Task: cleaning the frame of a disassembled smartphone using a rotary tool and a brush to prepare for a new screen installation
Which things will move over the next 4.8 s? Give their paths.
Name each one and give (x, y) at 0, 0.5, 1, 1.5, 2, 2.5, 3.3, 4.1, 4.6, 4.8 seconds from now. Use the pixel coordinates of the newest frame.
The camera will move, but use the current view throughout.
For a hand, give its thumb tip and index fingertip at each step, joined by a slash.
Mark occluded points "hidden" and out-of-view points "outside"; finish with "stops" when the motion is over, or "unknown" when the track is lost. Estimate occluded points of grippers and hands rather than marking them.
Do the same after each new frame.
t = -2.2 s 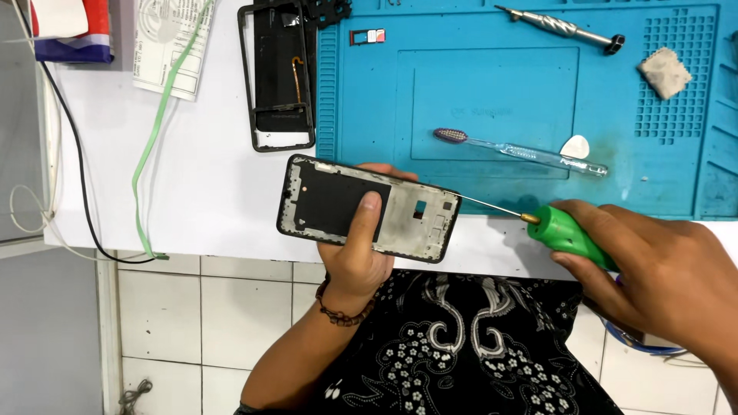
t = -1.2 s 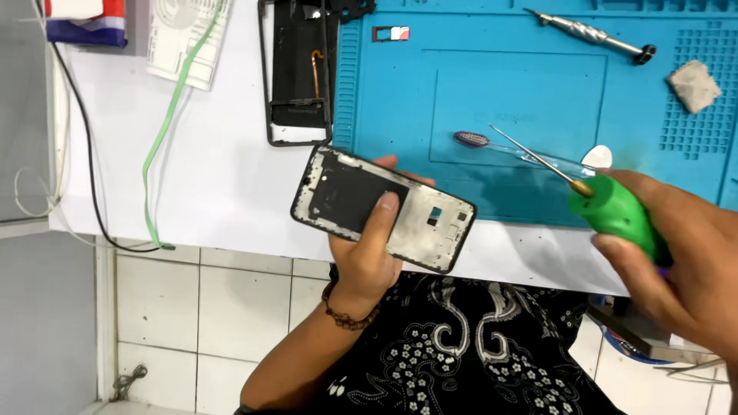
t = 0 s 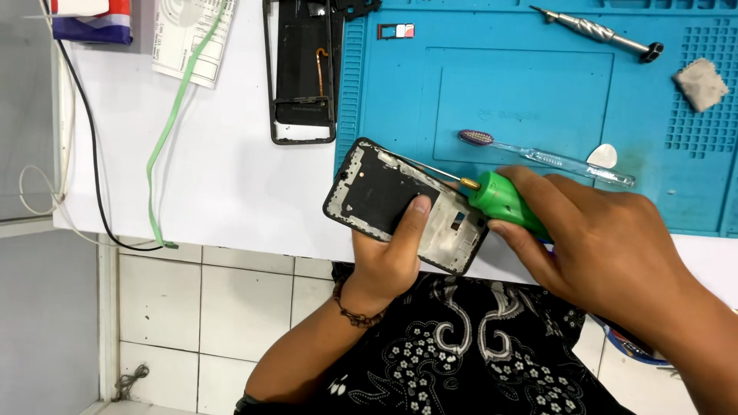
black and silver smartphone midframe: (407, 206) (410, 204) (417, 216) (421, 225) (424, 236) (429, 244) (436, 248) (439, 252) (443, 249) (447, 249)
green rotary tool: (515, 206) (513, 196) (548, 177) (566, 196) (598, 184) (612, 190) (619, 196) (617, 203) (629, 209) (625, 212)
left hand: (423, 205)/(412, 176) (424, 199)/(421, 173) (430, 213)/(435, 189) (437, 223)/(456, 200) (445, 236)/(467, 226) (452, 244)/(474, 238) (458, 256)/(477, 236) (463, 257)/(481, 243) (466, 252)/(483, 255) (469, 253)/(484, 260)
right hand: (502, 227)/(508, 170) (499, 211)/(515, 155) (533, 201)/(544, 138) (545, 221)/(546, 158) (582, 217)/(579, 145) (594, 222)/(590, 148) (604, 226)/(597, 151) (602, 235)/(595, 156) (616, 243)/(605, 159) (613, 244)/(603, 161)

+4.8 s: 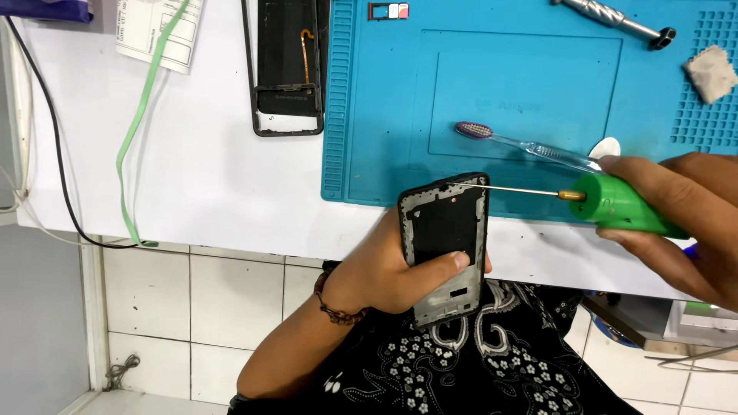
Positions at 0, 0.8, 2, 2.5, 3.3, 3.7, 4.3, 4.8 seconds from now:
black and silver smartphone midframe: (444, 249) (458, 252) (394, 164) stops
green rotary tool: (628, 207) (589, 107) (603, 114) stops
clear toothbrush with purple bristles: (547, 151) (547, 151) (642, 215) (594, 218) (565, 264) stops
green spray can with red straw: hidden hidden outside outside (733, 275) (713, 273) (714, 267) outside
left hand: (468, 255)/(483, 261) (478, 248)/(502, 231) (520, 191)/(488, 124) (549, 219)/(565, 224) (527, 265)/(534, 290) stops
right hand: (614, 241)/(608, 154) (565, 124)/(610, 68) (574, 239)/(587, 228) unknown

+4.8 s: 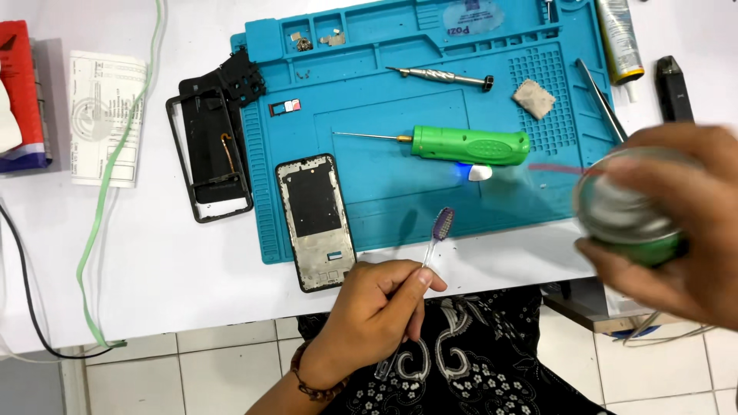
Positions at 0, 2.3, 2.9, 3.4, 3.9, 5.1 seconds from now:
black and silver smartphone midframe: (316, 222) (316, 222) (314, 218) (366, 225) (385, 261) (388, 313)
clear toothbrush with purple bristles: (427, 261) (439, 264) (459, 208) (456, 191) (486, 243) (497, 250)
left hand: (428, 274)/(446, 296) (443, 266)/(447, 266) (347, 218)/(272, 178) (396, 240)/(303, 193) (371, 227)/(379, 212) (379, 274)/(390, 266)
right hand: (591, 248)/(613, 159) (611, 188)/(582, 172) (467, 229)/(454, 226) (404, 239)/(430, 230) (417, 261)/(456, 266) (485, 260)/(489, 248)

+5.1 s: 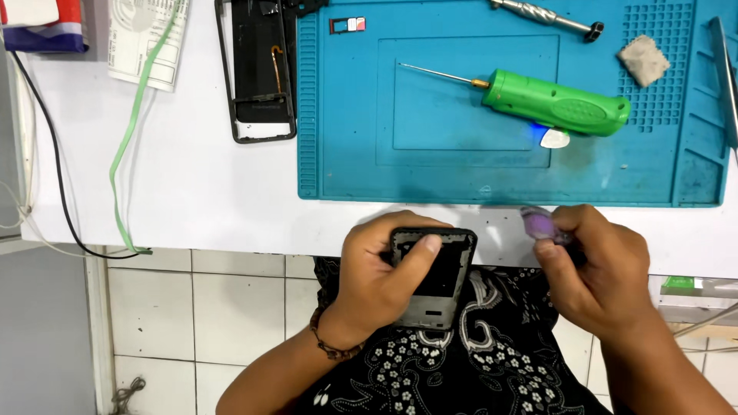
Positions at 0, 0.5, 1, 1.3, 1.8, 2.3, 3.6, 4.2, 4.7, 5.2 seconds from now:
black and silver smartphone midframe: (431, 279) (435, 285) (442, 282) (445, 281) (438, 281) (442, 283) (445, 286) (446, 287) (451, 288) (443, 286)
clear toothbrush with purple bristles: (559, 235) (539, 233) (515, 235) (519, 232) (548, 225) (541, 230) (515, 238) (524, 238) (511, 245) (532, 240)
left hand: (436, 237)/(447, 230) (441, 242)/(427, 274) (444, 239)/(458, 239) (444, 235)/(464, 234) (442, 230)/(421, 269) (446, 232)/(448, 254) (449, 240)/(452, 261) (449, 240)/(470, 234) (457, 244)/(440, 278) (445, 240)/(446, 261)
right hand: (545, 243)/(551, 231) (560, 233)/(546, 231) (528, 235)/(530, 224) (526, 231)/(536, 226) (560, 232)/(564, 221) (546, 237)/(553, 222) (529, 245)/(532, 234) (537, 249)/(542, 236) (525, 255)/(530, 240) (542, 253)/(550, 235)

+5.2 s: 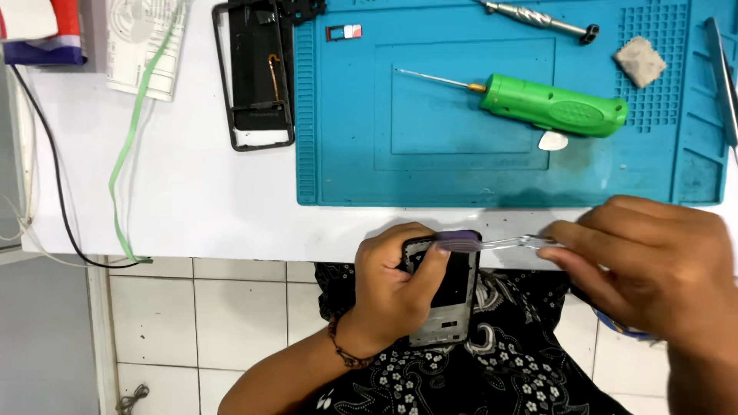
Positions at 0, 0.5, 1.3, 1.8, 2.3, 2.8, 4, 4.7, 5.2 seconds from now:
black and silver smartphone midframe: (442, 288) (436, 290) (434, 292) (432, 287) (438, 280) (446, 268) (451, 250) (428, 188) (397, 168)
clear toothbrush with purple bristles: (529, 241) (540, 234) (537, 235) (591, 194) (532, 166) (537, 171) stops
left hand: (443, 242)/(445, 263) (438, 240)/(432, 267) (437, 243)/(428, 273) (433, 239)/(420, 273) (440, 235)/(420, 271) (435, 254)/(449, 203) (402, 226)/(396, 170) (373, 217)/(342, 157) (437, 236)/(383, 171)
right hand: (540, 253)/(548, 235) (555, 245)/(560, 230) (549, 246)/(558, 232) (598, 200)/(606, 198) (547, 174)/(559, 156) (487, 270)/(480, 242) (493, 244)/(482, 216) (463, 201)/(456, 159) (420, 199)/(426, 143)

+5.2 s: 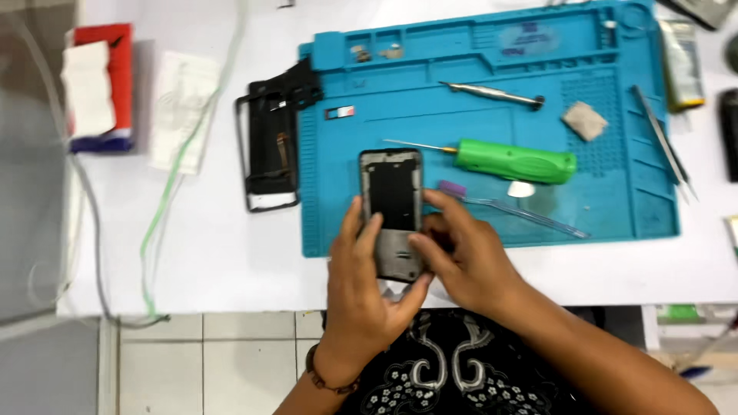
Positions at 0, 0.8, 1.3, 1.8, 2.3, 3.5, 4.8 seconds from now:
black and silver smartphone midframe: (392, 214) (431, 224) (486, 194) (473, 204) (478, 249) (379, 261) (401, 329)
green rotary tool: (514, 161) (514, 161) (514, 161) (514, 161) (514, 161) (548, 244) (451, 368)
left hand: (430, 272)/(379, 217) (450, 279)/(405, 221) (488, 251)/(470, 188) (484, 256)/(451, 189) (497, 309)/(459, 246) (321, 232)/(385, 185) (361, 336)/(449, 308)
right hand: (414, 240)/(416, 193) (557, 259)/(557, 236) (559, 250)/(575, 273) (550, 256)/(566, 282) (497, 274)/(522, 247) (539, 272)/(548, 208) (463, 369)/(448, 305)

